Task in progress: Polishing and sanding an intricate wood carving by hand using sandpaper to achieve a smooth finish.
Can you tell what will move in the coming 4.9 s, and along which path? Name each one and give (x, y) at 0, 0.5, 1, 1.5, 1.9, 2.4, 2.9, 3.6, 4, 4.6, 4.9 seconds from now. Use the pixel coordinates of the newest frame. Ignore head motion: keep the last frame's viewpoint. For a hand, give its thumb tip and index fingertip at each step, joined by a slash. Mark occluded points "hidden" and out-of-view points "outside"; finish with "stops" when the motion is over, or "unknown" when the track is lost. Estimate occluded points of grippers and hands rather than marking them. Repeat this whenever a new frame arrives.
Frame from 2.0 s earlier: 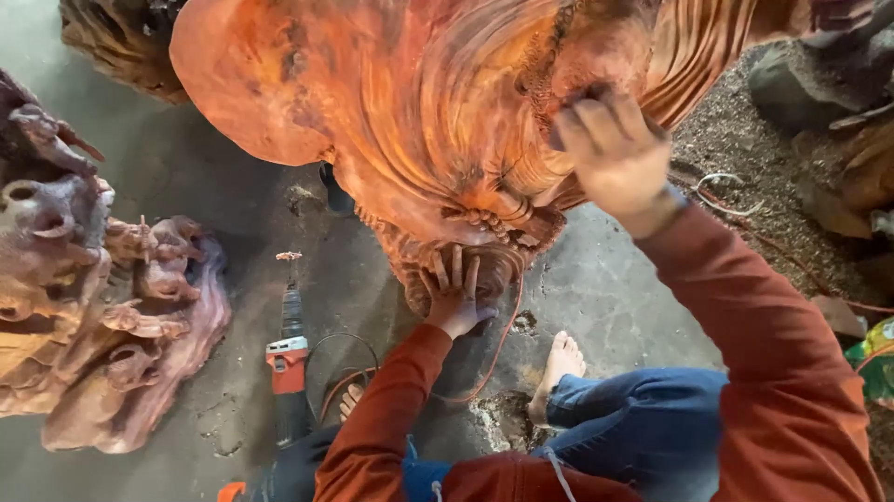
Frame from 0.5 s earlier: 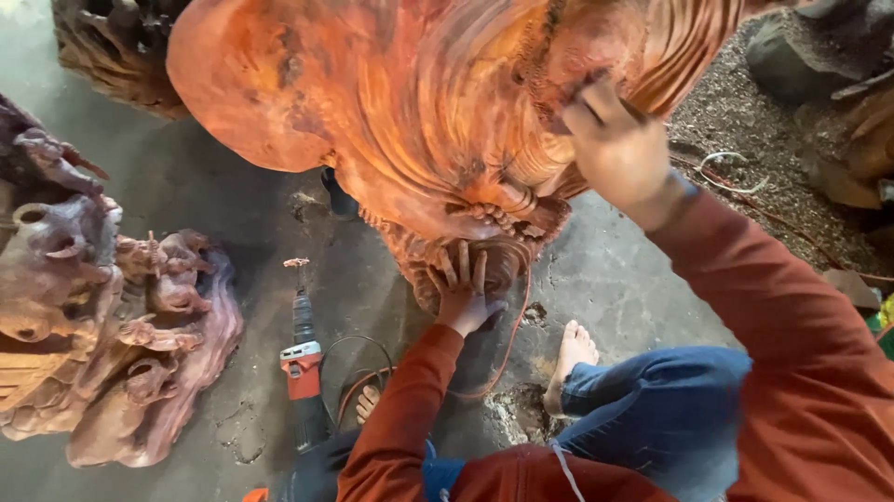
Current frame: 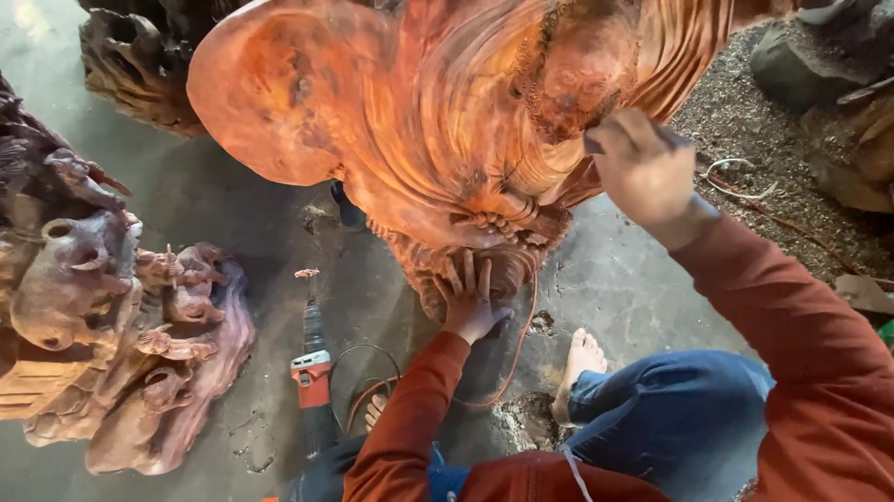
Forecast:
folded piece of sandpaper: (598, 139) (579, 105) (553, 115) (568, 136) (573, 145) (564, 128) (551, 114) (567, 153) (591, 161) (609, 112) (610, 126)
right hand: (592, 122)/(596, 137) (554, 131)/(559, 141) (542, 118)/(550, 134) (580, 127)/(568, 122) (589, 134)/(570, 129) (566, 125)/(557, 121) (555, 116)/(538, 116) (569, 140)/(557, 139) (583, 156)/(580, 147) (594, 116)/(602, 114) (607, 132)/(607, 142)

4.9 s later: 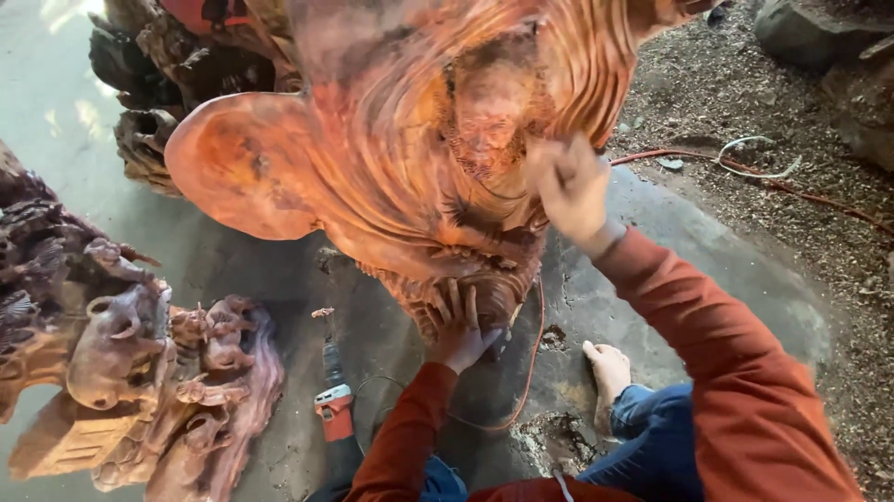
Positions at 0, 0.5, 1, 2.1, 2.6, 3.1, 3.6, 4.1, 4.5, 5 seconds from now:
folded piece of sandpaper: (548, 151) (548, 113) (560, 112) (567, 135) (580, 145) (574, 203) (572, 201) (577, 198) (571, 198) (594, 210)
right hand: (546, 157)/(547, 167) (544, 112)/(554, 122) (556, 108)/(560, 121) (566, 133)/(573, 142) (554, 129)/(550, 137) (554, 136)/(550, 135) (553, 137)/(547, 134) (559, 129)/(556, 127) (547, 136)/(546, 131) (570, 133)/(570, 150)

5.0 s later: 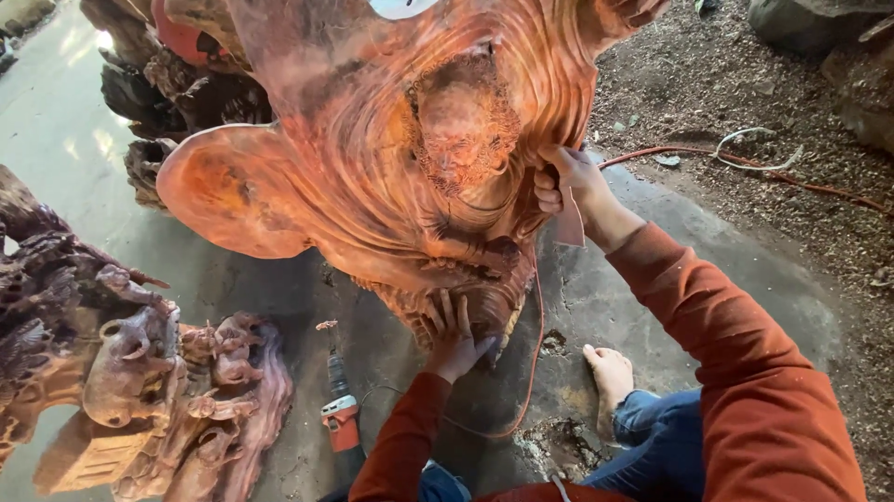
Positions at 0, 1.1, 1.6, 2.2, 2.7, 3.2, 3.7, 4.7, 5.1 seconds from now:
folded piece of sandpaper: (568, 220) (446, 293) (460, 266) (520, 124) (534, 160) (532, 150) (522, 154) (520, 178) (517, 188)
left hand: (495, 338)/(462, 294) (467, 313)/(467, 289) (473, 303)/(465, 276) (460, 300)/(414, 251) (461, 294)/(418, 258) (467, 302)/(419, 264) stops
right hand: (538, 146)/(540, 163) (462, 314)/(462, 298) (493, 260)/(488, 232) (520, 131)/(510, 126) (540, 165)/(538, 171) (534, 147)/(526, 144) (521, 163)/(520, 146) (510, 174)/(509, 169) (515, 179)/(510, 163)

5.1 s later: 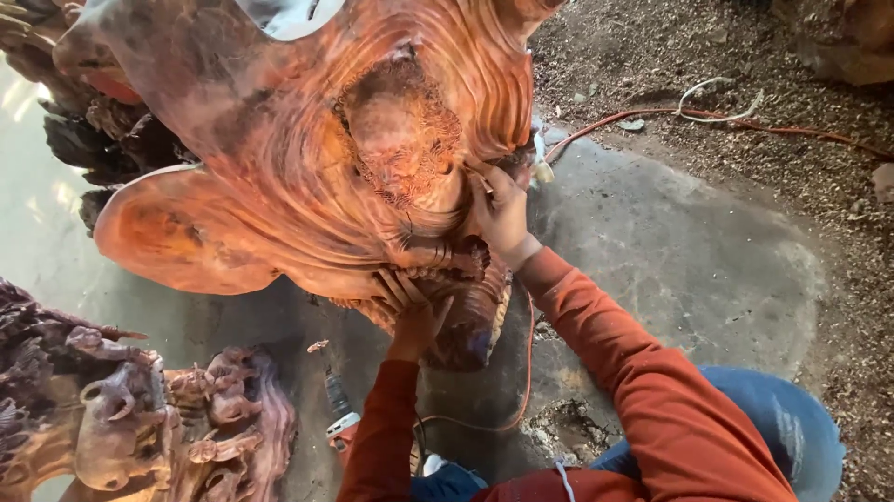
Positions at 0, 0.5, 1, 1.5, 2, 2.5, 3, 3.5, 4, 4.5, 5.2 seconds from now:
folded piece of sandpaper: (478, 176) (477, 171) (476, 165) (485, 177) (482, 176) (486, 184) (480, 160) (478, 164) (485, 174) (486, 170) (478, 156)
right hand: (475, 167)/(466, 152) (477, 170)/(472, 154) (473, 160)/(464, 142) (479, 172)/(477, 162) (481, 176)/(471, 169) (481, 183)/(474, 180) (469, 153)/(479, 161) (466, 154)/(470, 156) (475, 169)/(481, 170) (472, 163)/(477, 166) (469, 154)/(470, 157)

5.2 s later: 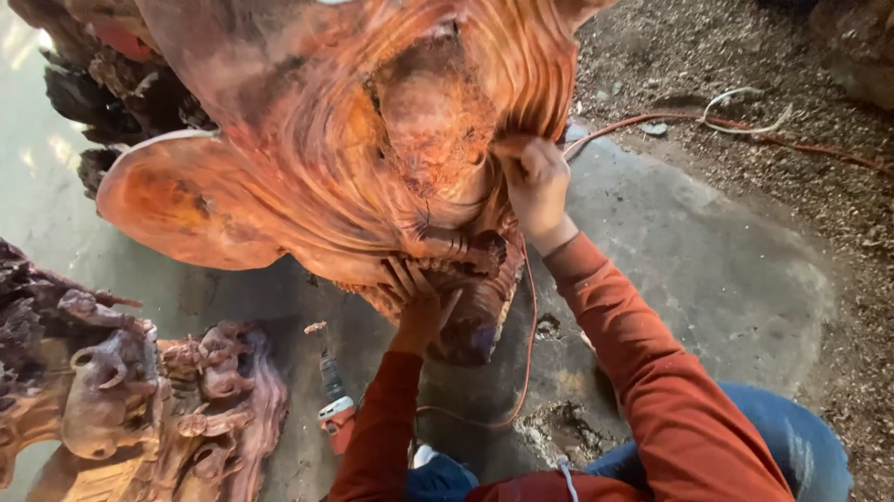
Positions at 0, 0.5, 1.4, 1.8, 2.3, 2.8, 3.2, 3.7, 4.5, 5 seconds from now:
folded piece of sandpaper: (503, 151) (510, 159) (561, 75) (528, 136) (539, 119) (566, 85) (571, 80) (580, 72) (577, 85) (592, 75)
right hand: (494, 147)/(494, 150) (501, 164)/(504, 155) (552, 57)/(552, 63) (535, 138)/(520, 139) (537, 110)/(533, 112) (576, 75)/(553, 90) (567, 63)/(553, 75) (561, 52)/(561, 57) (584, 84)/(564, 83) (583, 58)/(575, 61)

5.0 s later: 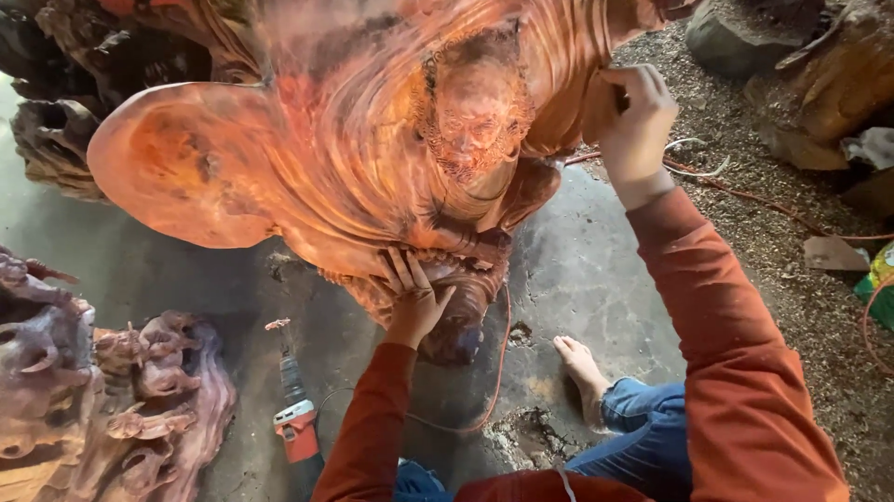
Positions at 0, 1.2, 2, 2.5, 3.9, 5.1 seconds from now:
folded piece of sandpaper: (616, 92) (581, 56) (523, 86) (504, 59) (441, 110) (451, 88)
left hand: (458, 288)/(406, 252) (457, 288)/(403, 252) (472, 284)/(422, 252) (474, 288)/(423, 253) (478, 284)/(434, 249) (478, 285)/(434, 251)
right hand: (609, 76)/(603, 77) (570, 62)/(569, 61) (505, 72)/(495, 93) (483, 42)/(483, 62) (467, 153)/(459, 155) (482, 117)/(461, 116)

